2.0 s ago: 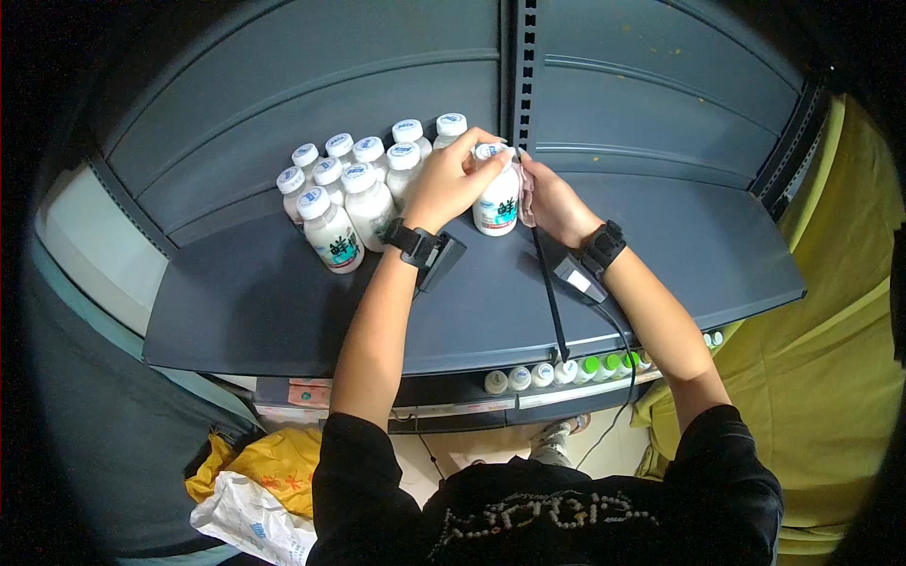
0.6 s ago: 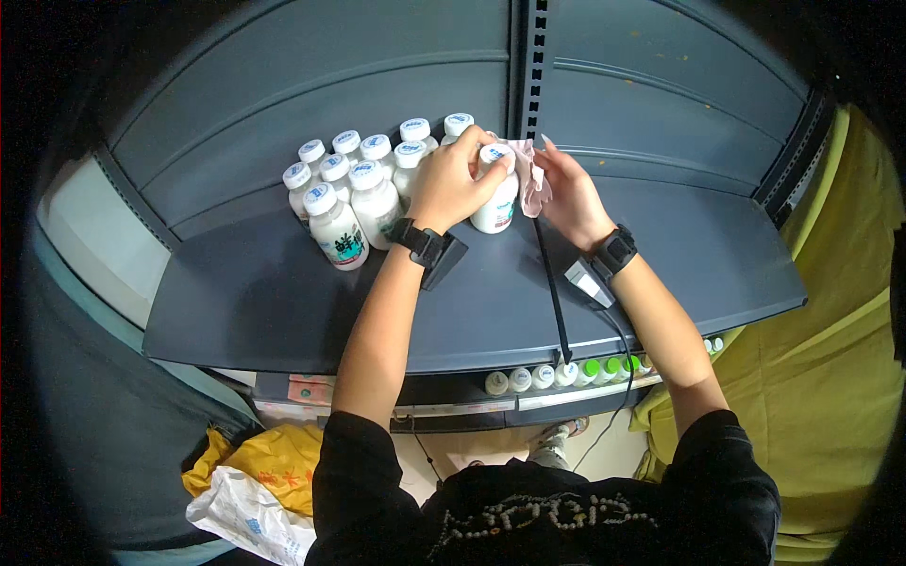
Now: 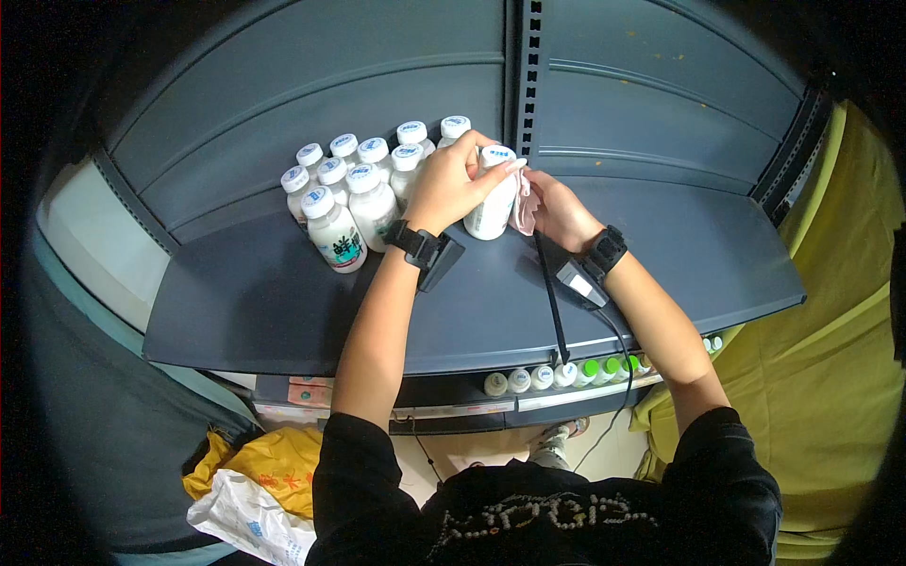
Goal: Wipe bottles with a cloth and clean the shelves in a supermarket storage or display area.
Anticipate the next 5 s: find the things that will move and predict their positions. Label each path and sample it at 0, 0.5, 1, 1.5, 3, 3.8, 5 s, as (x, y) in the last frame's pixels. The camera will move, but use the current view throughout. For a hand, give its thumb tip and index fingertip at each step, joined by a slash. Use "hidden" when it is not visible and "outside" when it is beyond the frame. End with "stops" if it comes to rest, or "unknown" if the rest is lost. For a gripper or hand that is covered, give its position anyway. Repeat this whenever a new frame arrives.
pink cloth: (524, 201) (533, 185) (530, 188) (523, 180) (532, 200) (533, 193) (533, 185)
left hand: (507, 169)/(492, 152) (511, 175)/(504, 154) (503, 168)/(498, 158) (503, 160)/(465, 163) (505, 191)/(509, 163) (508, 186)/(503, 157) (501, 178)/(497, 160)
right hand: (526, 169)/(504, 179) (545, 144)/(510, 158) (533, 154)/(500, 164) (539, 148)/(504, 154) (532, 160)/(507, 177) (537, 154)/(516, 173) (536, 154)/(513, 170)

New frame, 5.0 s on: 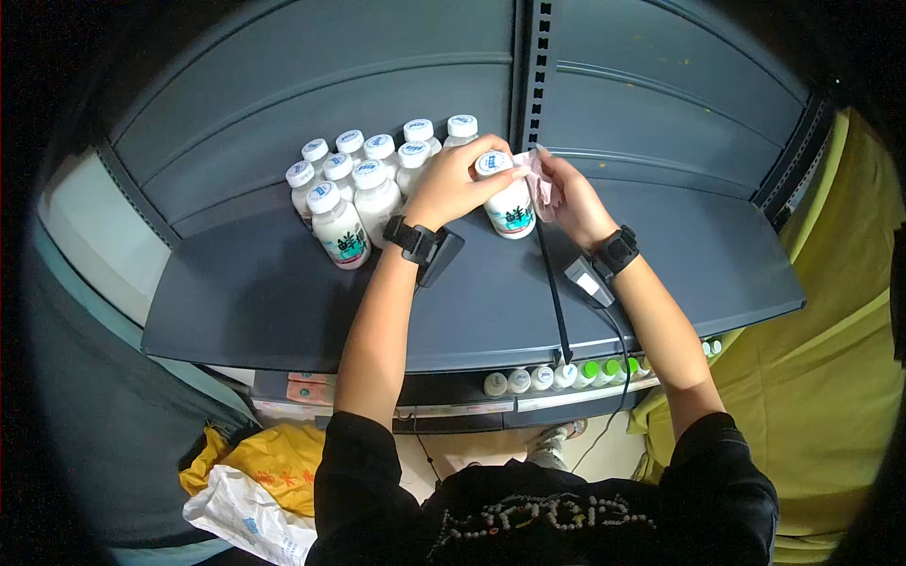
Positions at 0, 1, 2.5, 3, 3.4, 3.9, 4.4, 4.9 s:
white drink bottle: (505, 198) (514, 195) (629, 212) (540, 443) (502, 343) (515, 334) (514, 339) (504, 353)
pink cloth: (541, 184) (543, 194) (670, 243) (662, 252) (666, 258) (667, 257) (659, 255) (642, 272)
left hand: (510, 176)/(506, 158) (515, 179)/(511, 154) (615, 195)/(618, 154) (548, 449)/(557, 415) (508, 347)/(503, 331) (525, 341)/(518, 325) (522, 344)/(520, 328) (532, 442)/(541, 415)
right hand: (545, 153)/(521, 169) (531, 172)/(512, 180) (689, 238)/(674, 234) (692, 255)/(679, 248) (695, 258)/(678, 247) (690, 253)/(676, 248) (685, 257)/(670, 252) (676, 273)/(665, 267)

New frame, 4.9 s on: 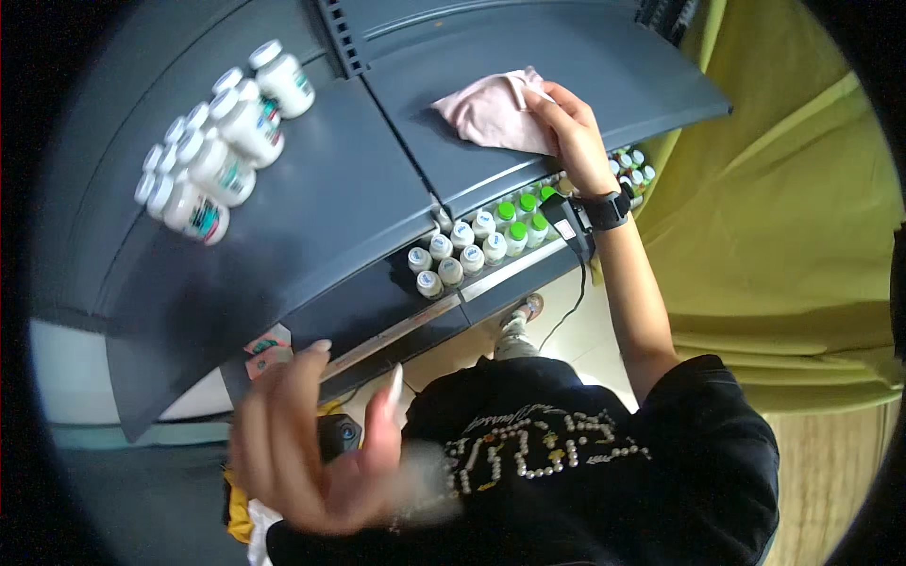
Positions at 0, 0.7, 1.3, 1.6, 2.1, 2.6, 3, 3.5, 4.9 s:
white drink bottle: (191, 211) (191, 211) (185, 224) (182, 211) (496, 456) (653, 527) (665, 513) (570, 490) (383, 60)
pink cloth: (494, 113) (471, 142) (462, 129) (497, 92) (605, 451) (674, 524) (683, 497) (629, 505) (435, 3)
left hand: (379, 377)/(345, 345) outside (138, 238)/(117, 222) (150, 214)/(129, 201) outside outside (701, 559)/(715, 554) (609, 565)/outside (408, 2)/outside
right hand: (537, 98)/(523, 98) (507, 119)/(497, 120) (498, 109)/(492, 114) (536, 83)/(519, 84) (635, 431)/(617, 428) (697, 505)/(687, 508) (707, 483)/(691, 484) (654, 506)/(635, 498) outside/(397, 3)

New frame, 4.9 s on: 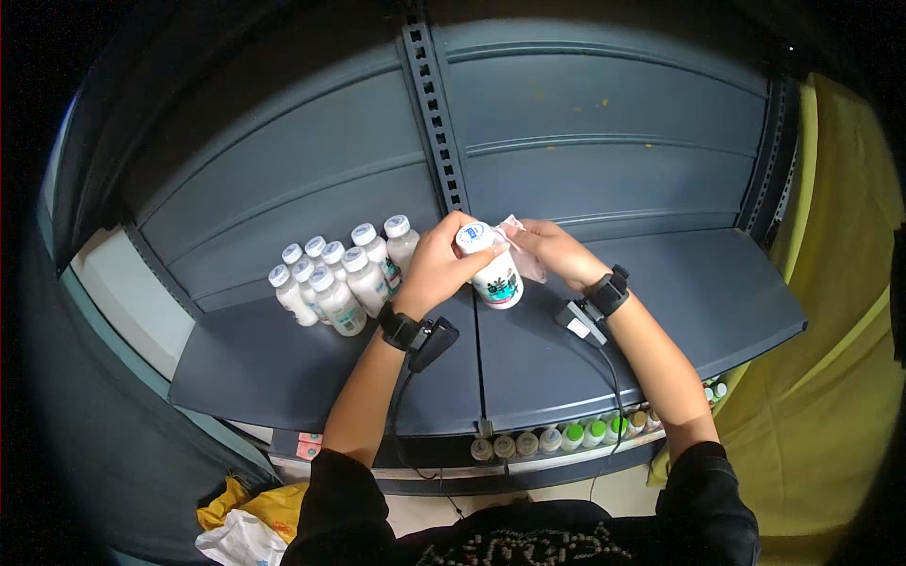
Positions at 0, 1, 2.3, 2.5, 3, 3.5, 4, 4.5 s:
white drink bottle: (491, 266) (482, 274) (484, 277) (482, 274) (482, 281) (486, 285) stops
pink cloth: (521, 250) (499, 247) (512, 278) (511, 282) (505, 268) (513, 289) (508, 276) (514, 285)
left hand: (497, 252)/(481, 236) (480, 262)/(469, 240) (481, 262)/(477, 244) (483, 259)/(478, 241) (484, 266)/(475, 246) (481, 269)/(480, 249) (487, 273)/(482, 250) (486, 279)/(484, 252)
right hand: (509, 224)/(496, 241) (503, 244)/(486, 238) (512, 248)/(489, 256) (510, 248)/(487, 259) (513, 243)/(486, 252) (505, 259)/(484, 272) (511, 249)/(486, 258) (512, 252)/(489, 266)

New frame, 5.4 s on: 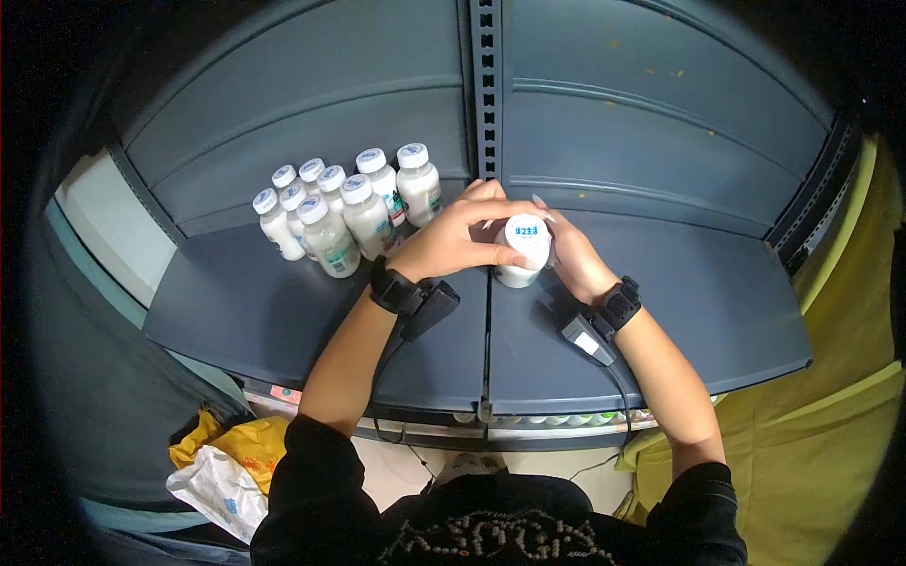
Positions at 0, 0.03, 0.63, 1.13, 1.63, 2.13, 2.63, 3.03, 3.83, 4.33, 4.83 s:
white drink bottle: (521, 252) (520, 252) (506, 250) (495, 257) (472, 220) (515, 212) (487, 325) (484, 442) (492, 330) (508, 341) hidden
pink cloth: (551, 248) (550, 248) (539, 220) (528, 253) (519, 238) (547, 238) (532, 251) (654, 298) (664, 299) (673, 310) (622, 304)
left hand: (517, 267)/(534, 217) (517, 267)/(533, 216) (518, 249)/(515, 210) (505, 248)/(509, 217) (477, 199)/(466, 180) (511, 201)/(493, 169) (451, 366)/(448, 285) (474, 448)/(481, 417) (502, 336)/(498, 322) (501, 345)/(500, 332) (472, 446)/(488, 425)
right hand: (545, 199)/(513, 214) (545, 198)/(514, 213) (557, 191)/(525, 200) (530, 205)/(492, 223) (527, 207)/(497, 205) (538, 193)/(515, 201) (529, 243)/(516, 277) (684, 277)/(660, 277) (699, 286)/(682, 289) (694, 286)/(683, 287) (662, 297)/(652, 284)

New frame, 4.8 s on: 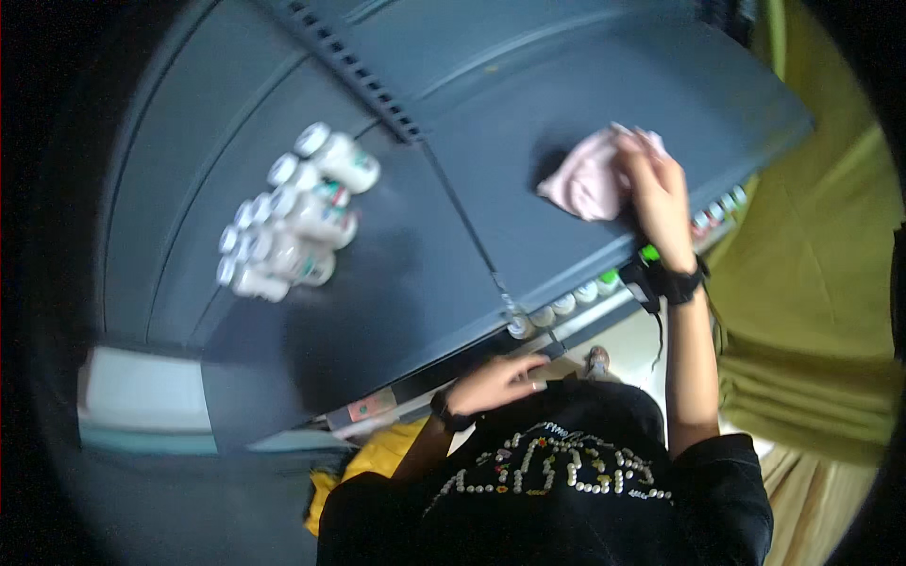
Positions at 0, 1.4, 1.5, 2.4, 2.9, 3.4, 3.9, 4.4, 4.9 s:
white drink bottle: (294, 258) outside outside outside hidden hidden hidden hidden hidden
pink cloth: (595, 175) (447, 544) (451, 555) outside hidden hidden hidden hidden hidden
left hand: (539, 383)/(543, 354) outside outside outside unknown
right hand: (630, 147)/(613, 139) (428, 546)/(427, 544) (434, 557)/(435, 557) outside unknown

